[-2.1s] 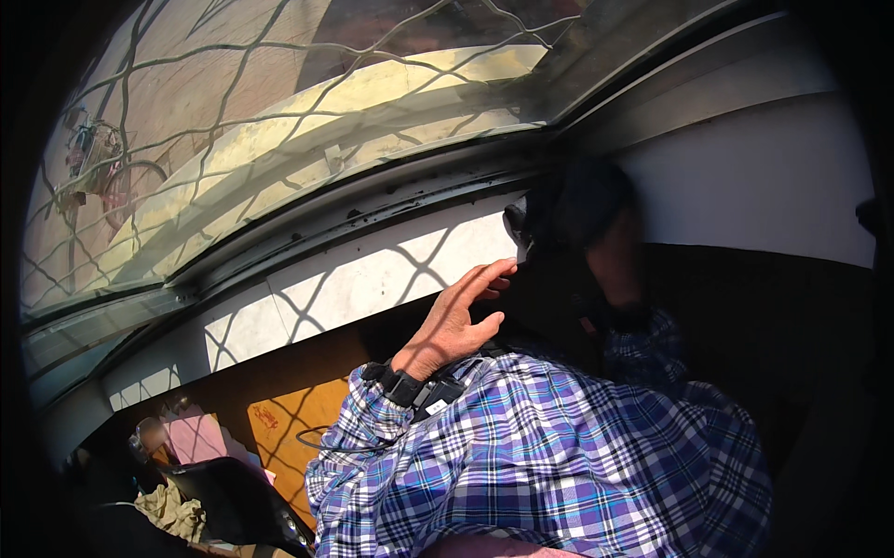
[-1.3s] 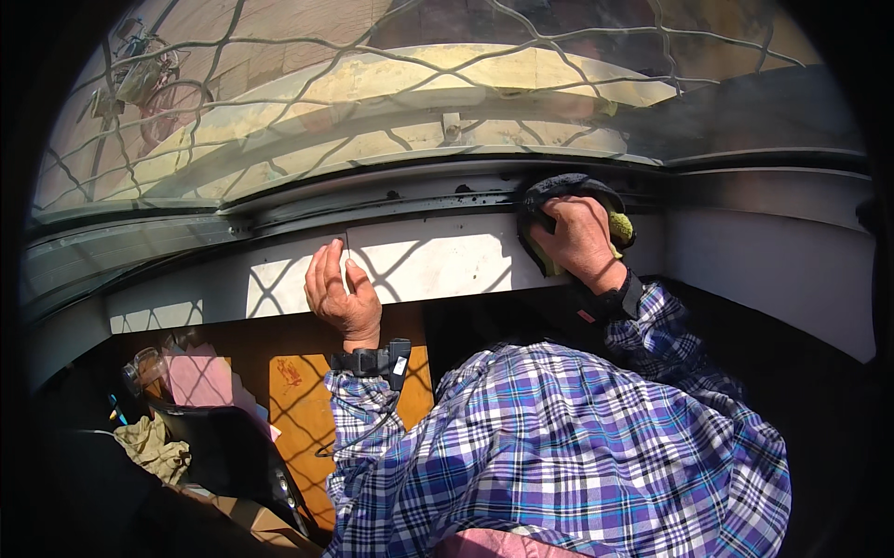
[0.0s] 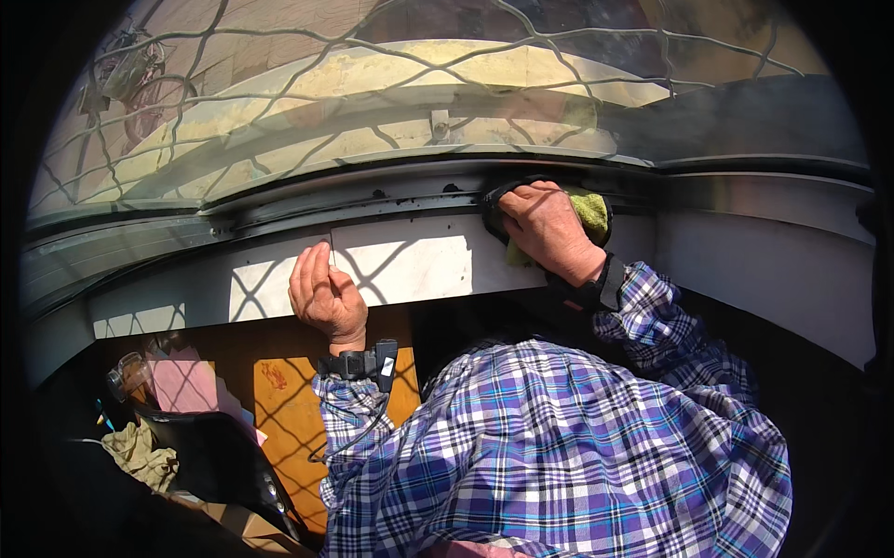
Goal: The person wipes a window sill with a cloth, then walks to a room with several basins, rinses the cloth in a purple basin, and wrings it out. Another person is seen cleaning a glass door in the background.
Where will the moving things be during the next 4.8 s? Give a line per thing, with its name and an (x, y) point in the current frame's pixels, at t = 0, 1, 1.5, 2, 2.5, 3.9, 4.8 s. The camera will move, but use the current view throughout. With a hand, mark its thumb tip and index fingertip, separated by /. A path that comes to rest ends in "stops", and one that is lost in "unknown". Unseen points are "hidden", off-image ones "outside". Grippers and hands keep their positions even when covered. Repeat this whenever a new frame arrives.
dark gray and green cloth: (552, 216) (620, 231) (619, 228) (542, 215) (421, 202) (554, 222) (561, 226)
right hand: (507, 220)/(509, 211) (627, 216)/(632, 224) (618, 210)/(626, 212) (494, 216)/(495, 204) (357, 226)/(350, 216) (527, 214)/(534, 206) (532, 215)/(531, 212)

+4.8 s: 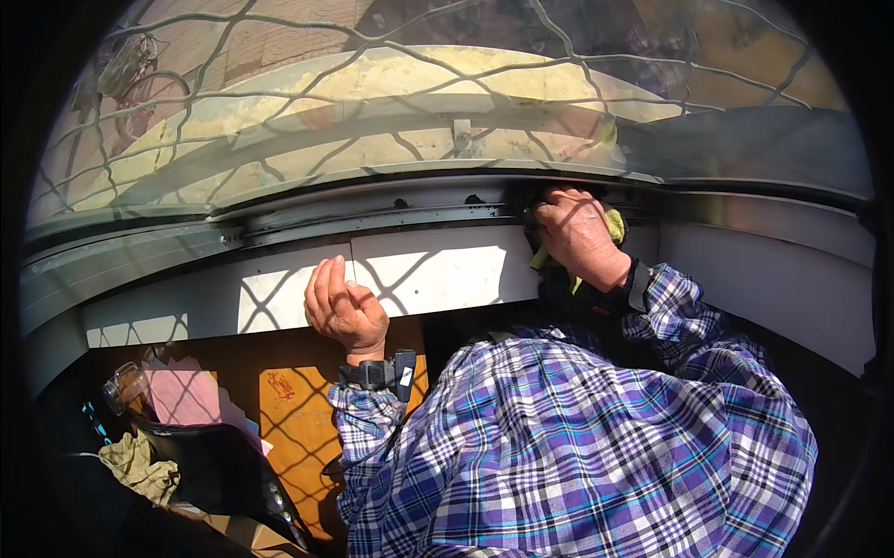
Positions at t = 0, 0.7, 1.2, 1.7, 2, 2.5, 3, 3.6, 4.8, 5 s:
dark gray and green cloth: (573, 237) (568, 243) (621, 238) (621, 257) (587, 269) (596, 286) (594, 256) stops
left hand: (346, 282)/(338, 258) (340, 283)/(330, 256) (339, 271)/(328, 245) (541, 308)/(524, 247) (508, 282)/(504, 251) (536, 300)/(527, 264) (587, 278)/(571, 238) (576, 268)/(576, 233) (572, 266)/(570, 237) (583, 264)/(582, 235)
right hand: (545, 226)/(544, 222) (568, 226)/(571, 212) (613, 275)/(624, 250) (626, 291)/(619, 251) (644, 269)/(613, 266) (619, 313)/(636, 271) (641, 235)/(635, 225) (583, 290)/(594, 264) (629, 222)/(635, 213) (628, 222)/(635, 215)

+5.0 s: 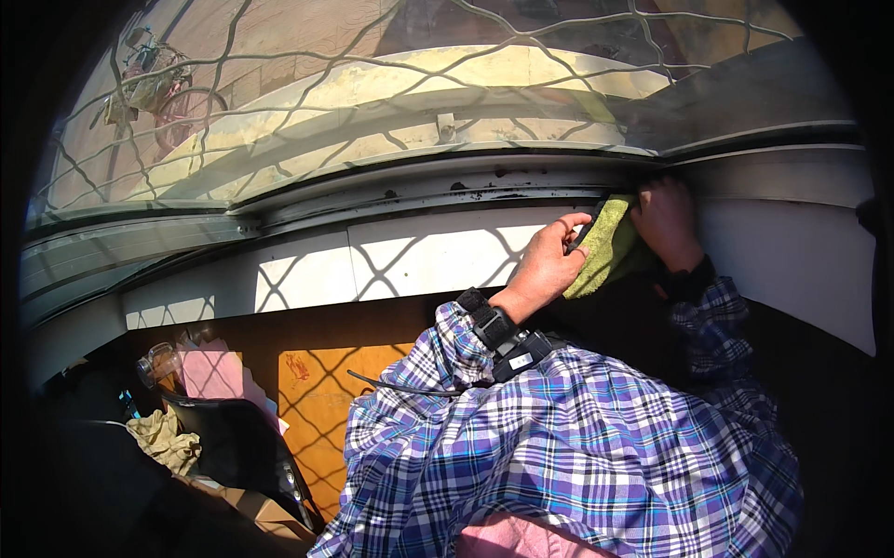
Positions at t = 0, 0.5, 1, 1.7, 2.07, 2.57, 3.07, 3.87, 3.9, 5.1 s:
dark gray and green cloth: (608, 244) (574, 240) (529, 234) (333, 258) (385, 252) (551, 232) (470, 246) (503, 244) stops
left hand: (584, 250)/(584, 220) (536, 258)/(538, 222) (445, 281)/(441, 246) (356, 345)/(339, 320) (350, 338)/(334, 313) (335, 257)/(320, 241) (340, 247)/(319, 236) (334, 254)/(315, 243) stops
right hand: (639, 208)/(646, 200) (587, 213)/(583, 198) (492, 218)/(468, 198) (283, 240)/(279, 230) (399, 210)/(401, 206) (578, 199)/(584, 195) (446, 210)/(436, 203) (521, 218)/(504, 203) (525, 218)/(509, 205) (488, 221)/(468, 205)

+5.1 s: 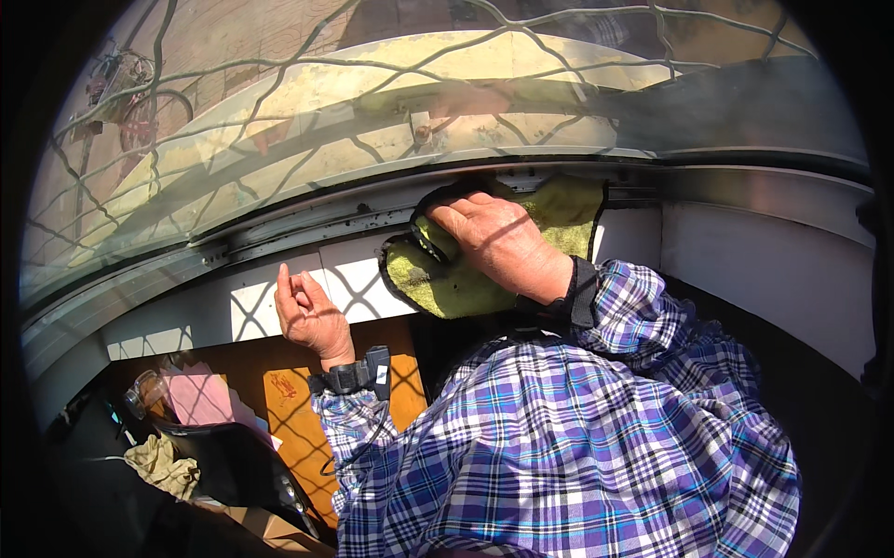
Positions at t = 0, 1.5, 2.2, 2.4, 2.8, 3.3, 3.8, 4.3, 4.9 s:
dark gray and green cloth: (489, 251) (582, 223) (465, 251) (417, 261) (351, 273) (382, 266) (470, 250) (516, 248) (552, 232)
left hand: (305, 275)/(283, 264) (314, 264)/(297, 254) (316, 263)/(295, 252) (313, 265)/(296, 252) (313, 274)/(273, 273) (305, 280)/(265, 279) (301, 278)/(263, 273) (353, 280)/(332, 253) (522, 363)/(533, 353)
right hand: (470, 230)/(447, 213) (621, 202)/(630, 193) (435, 220)/(418, 211) (386, 242)/(352, 217) (283, 257)/(253, 246) (349, 242)/(327, 221) (511, 209)/(503, 197) (561, 222)/(549, 193) (599, 217)/(559, 220)

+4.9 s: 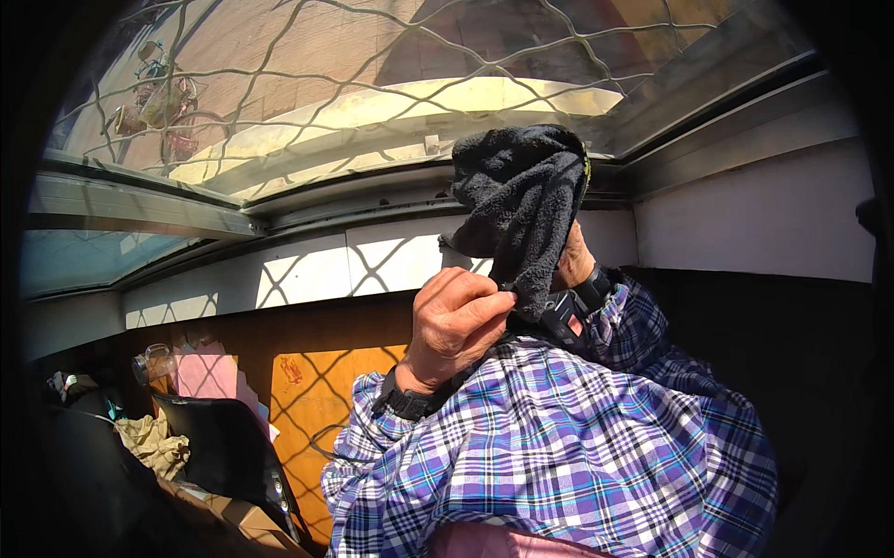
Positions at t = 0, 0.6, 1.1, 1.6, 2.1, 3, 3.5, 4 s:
dark gray and green cloth: (521, 202) (524, 226) (458, 218) (379, 240) (388, 252) (470, 210) (485, 233) (481, 238)
left hand: (503, 316)/(509, 296) (474, 225)/(470, 201) (364, 192)/(381, 191) (259, 203)/(273, 200) (273, 198)/(297, 180) (388, 227)/(368, 206) (438, 255)/(417, 223) (431, 253)/(437, 230)
right hand: (561, 196)/(529, 199) (548, 209)/(520, 203) (507, 221)/(485, 182) (478, 231)/(444, 213) (549, 215)/(489, 210) (544, 134)/(519, 128) (542, 198)/(553, 174) (495, 206)/(500, 194)

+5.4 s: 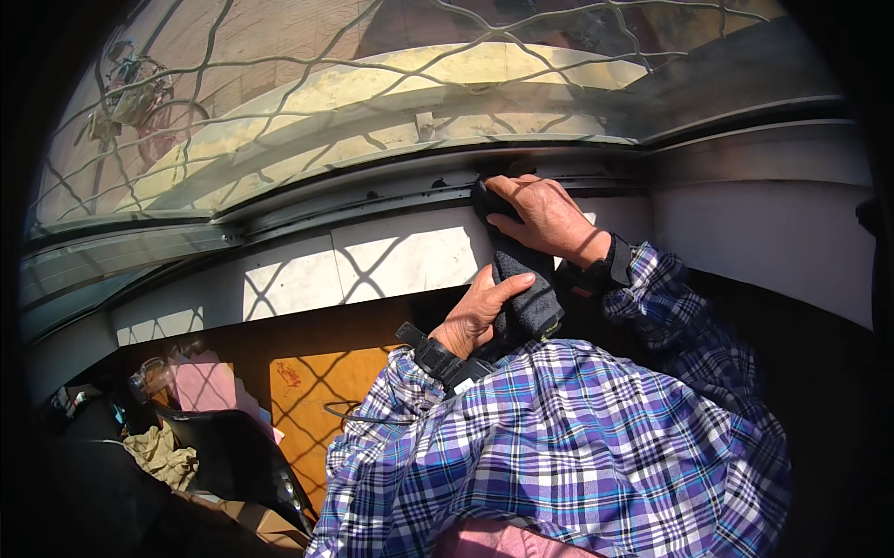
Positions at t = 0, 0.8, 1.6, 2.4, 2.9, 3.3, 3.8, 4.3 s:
dark gray and green cloth: (521, 261) (532, 261) (316, 297) (327, 288) (473, 260) (551, 250) (620, 234) (615, 239)
left hand: (530, 274)/(533, 267) (540, 278)/(535, 256) (322, 311)/(324, 301) (329, 294)/(327, 279) (482, 283)/(476, 254) (564, 268)/(554, 249) (627, 271)/(628, 248) (607, 247)/(618, 255)
right hand: (496, 219)/(492, 185) (527, 209)/(537, 187) (272, 253)/(269, 245) (293, 240)/(296, 234) (470, 203)/(472, 194) (561, 199)/(561, 179) (638, 203)/(646, 186) (649, 220)/(653, 192)

